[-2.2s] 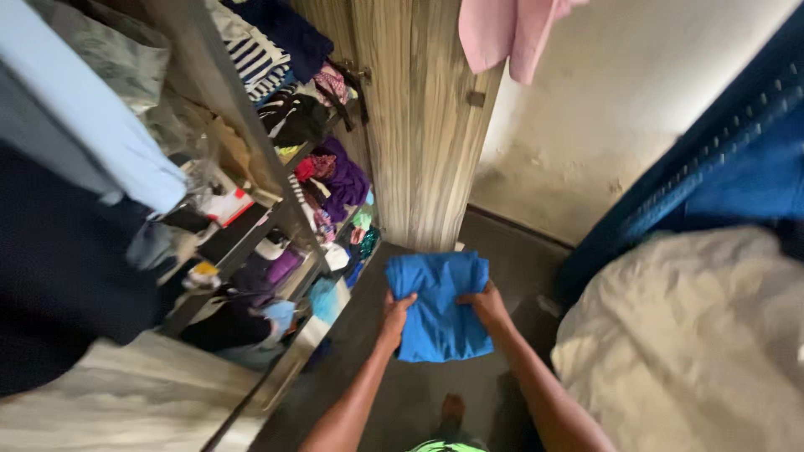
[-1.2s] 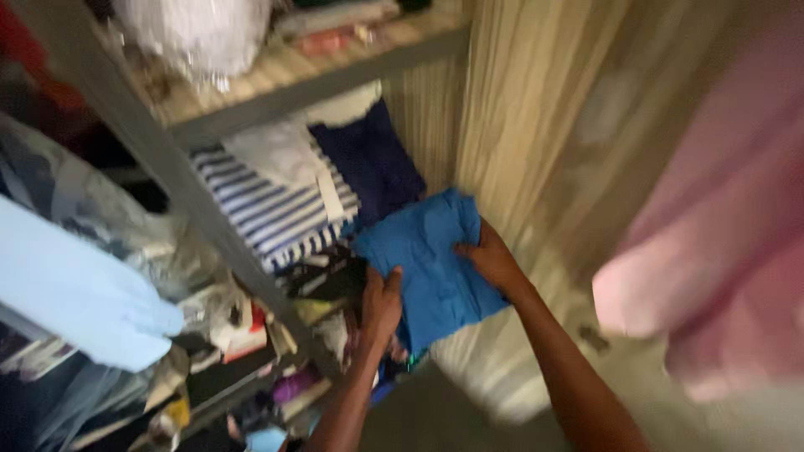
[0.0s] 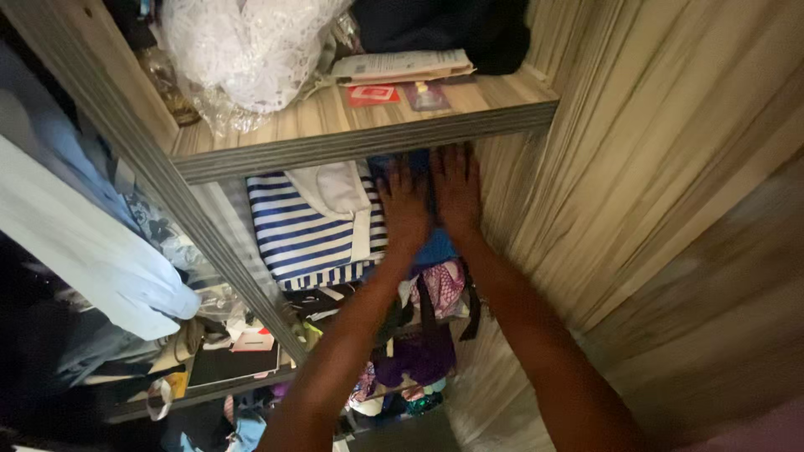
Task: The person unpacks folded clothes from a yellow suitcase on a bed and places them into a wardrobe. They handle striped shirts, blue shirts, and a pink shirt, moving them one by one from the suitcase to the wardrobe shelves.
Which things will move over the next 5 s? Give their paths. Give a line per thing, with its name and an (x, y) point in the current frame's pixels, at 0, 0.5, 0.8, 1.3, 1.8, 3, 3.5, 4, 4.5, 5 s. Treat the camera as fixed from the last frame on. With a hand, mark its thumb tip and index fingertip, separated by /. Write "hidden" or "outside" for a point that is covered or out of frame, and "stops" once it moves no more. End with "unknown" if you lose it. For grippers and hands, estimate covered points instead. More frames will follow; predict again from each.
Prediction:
folded blue shirt: (428, 207) (426, 213) (423, 204) (419, 168) (460, 210) hidden hidden hidden hidden hidden
left hand: (420, 197)/(416, 166) (407, 178)/(398, 149) (405, 181)/(399, 152) (419, 204)/(412, 170) (412, 278)/(412, 248) outside outside outside outside unknown
right hand: (437, 181)/(441, 148) (441, 197)/(443, 160) (438, 172)/(447, 142) (420, 200)/(430, 167) (428, 270)/(443, 238) outside/(109, 436) outside outside outside unknown

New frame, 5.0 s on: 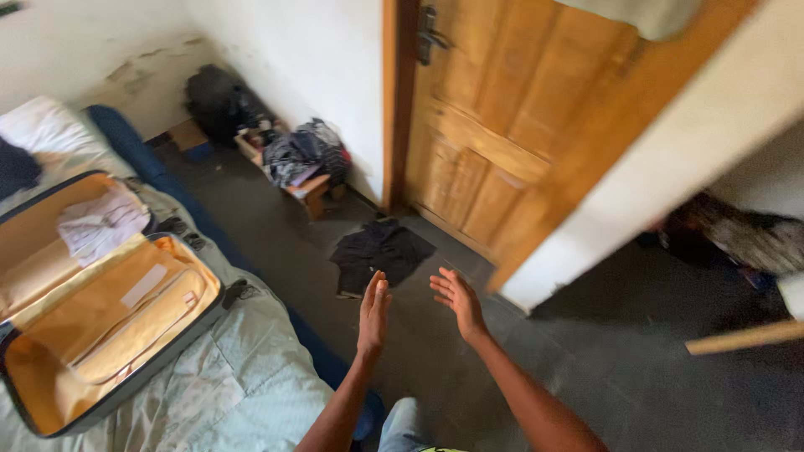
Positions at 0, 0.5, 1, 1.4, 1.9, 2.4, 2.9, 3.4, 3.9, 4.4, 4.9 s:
folded pale pink polo shirt: (103, 225) (103, 225) (103, 225) (103, 225) (103, 225) (103, 225) (132, 220) (133, 217) (105, 207) (112, 220) (170, 253)
left hand: (380, 284)/(379, 271) (304, 176)/(303, 175) (231, 140)/(229, 147) (167, 140)/(165, 150) (88, 150)/(95, 166) (57, 189)/(77, 213) (102, 214)/(107, 239) (95, 198)/(104, 218) (70, 185)/(67, 195) (92, 188)/(80, 206) (167, 206)/(155, 235)
right hand: (457, 274)/(442, 269) (377, 158)/(364, 167) (286, 101)/(279, 117) (199, 77)/(198, 102) (107, 78)/(112, 103) (62, 136)/(72, 150) (83, 174)/(63, 175) (89, 179)/(97, 182) (49, 158)/(45, 168) (45, 166)/(34, 178) (101, 206)/(90, 227)

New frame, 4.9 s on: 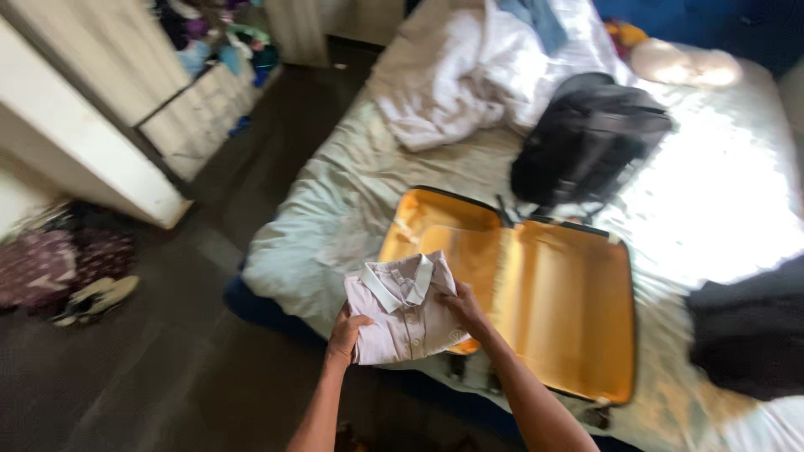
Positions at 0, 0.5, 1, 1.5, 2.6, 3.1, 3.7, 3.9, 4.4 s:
folded pale pink polo shirt: (404, 309) (277, 300) (209, 246) (145, 171) (240, 28) outside outside outside outside
left hand: (370, 319)/(369, 292) (235, 307)/(238, 293) (165, 257)/(176, 253) (109, 185)/(118, 188) (217, 37)/(224, 36) outside outside outside outside
right hand: (436, 295)/(434, 277) (301, 280)/(301, 262) (226, 215)/(227, 217) (156, 146)/(163, 139) (261, 18)/(268, 15) outside outside outside outside

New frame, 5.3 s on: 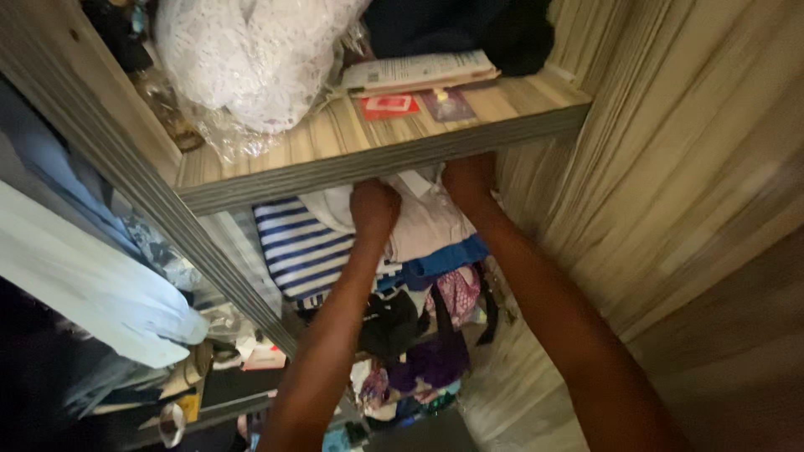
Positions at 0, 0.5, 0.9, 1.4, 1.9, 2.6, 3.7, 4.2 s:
folded pale pink polo shirt: (425, 213) (419, 207) (417, 206) (413, 172) (391, 125) (391, 125) hidden hidden
left hand: (382, 186)/(373, 169) (397, 186)/(391, 165) (394, 190)/(392, 167) (405, 198)/(399, 173) (384, 253)/(379, 224) (252, 377)/(253, 355) outside outside
right hand: (443, 168)/(446, 146) (427, 177)/(425, 159) (428, 181)/(426, 157) (431, 186)/(436, 162) (432, 236)/(434, 216) (356, 327)/(346, 318) outside outside

